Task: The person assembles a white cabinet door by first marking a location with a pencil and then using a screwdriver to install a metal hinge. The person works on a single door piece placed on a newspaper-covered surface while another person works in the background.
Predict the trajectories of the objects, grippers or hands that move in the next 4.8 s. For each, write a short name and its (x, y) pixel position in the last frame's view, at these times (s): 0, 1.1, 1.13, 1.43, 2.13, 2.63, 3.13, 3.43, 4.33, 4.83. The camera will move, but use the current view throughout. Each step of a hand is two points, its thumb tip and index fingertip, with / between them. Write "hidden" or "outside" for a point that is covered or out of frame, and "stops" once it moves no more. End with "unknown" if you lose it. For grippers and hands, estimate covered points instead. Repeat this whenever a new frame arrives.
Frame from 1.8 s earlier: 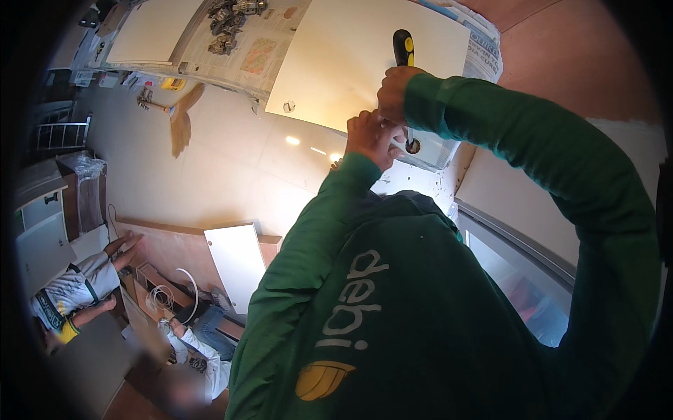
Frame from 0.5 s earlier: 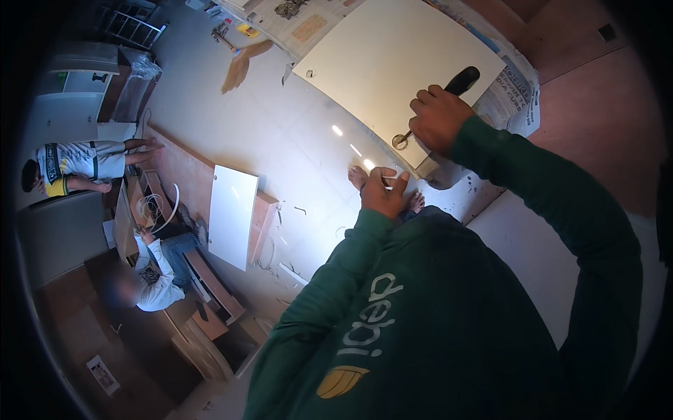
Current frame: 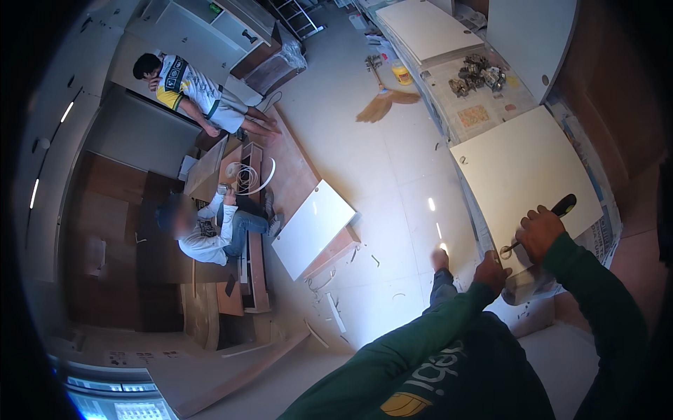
black and yellow handled screwdriver: (544, 220) (548, 215) (550, 217) (550, 220) (523, 196) (527, 195) (538, 199) (548, 218) (525, 194) (525, 195)
right hand: (526, 240)/(527, 239) (534, 234)/(531, 231) (535, 236)/(531, 232) (533, 239)/(530, 236) (521, 227)/(520, 228) (517, 235)/(520, 227) (517, 232)/(523, 230) (522, 237)/(525, 238) (518, 233)/(521, 222) (515, 237)/(519, 228)

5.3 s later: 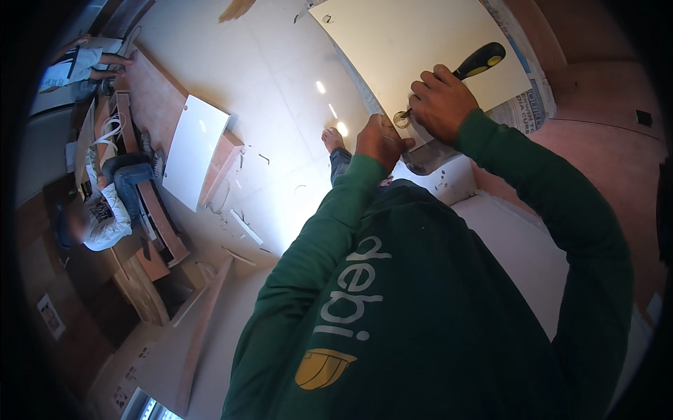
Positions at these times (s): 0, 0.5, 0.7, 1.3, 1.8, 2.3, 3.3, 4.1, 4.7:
black and yellow handled screwdriver: (452, 80) (415, 55) (415, 53) (438, 66) (440, 62) (431, 57) (406, 54) stops
right hand: (420, 106)/(427, 105) (415, 101)/(416, 88) (415, 100)/(417, 86) (414, 102)/(420, 98) (419, 107)/(425, 95) (416, 107)/(421, 96) (410, 103)/(411, 89) (409, 116)/(407, 98) (411, 120)/(412, 100)

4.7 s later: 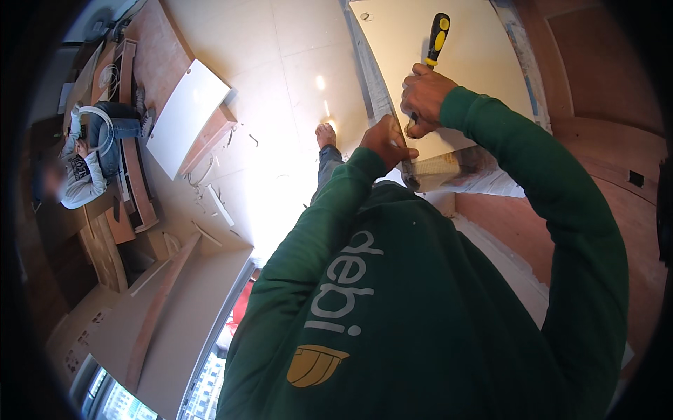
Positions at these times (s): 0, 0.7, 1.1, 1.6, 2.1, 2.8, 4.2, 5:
black and yellow handled screwdriver: (428, 69) (431, 71) (433, 71) (447, 81) (442, 82) (442, 77) (476, 106) (430, 66)
right hand: (418, 131)/(424, 113) (419, 132)/(425, 115) (419, 130)/(425, 116) (433, 121)/(427, 118) (431, 128)/(429, 121) (422, 134)/(431, 118) (436, 126)/(438, 123) (421, 113)/(420, 110)

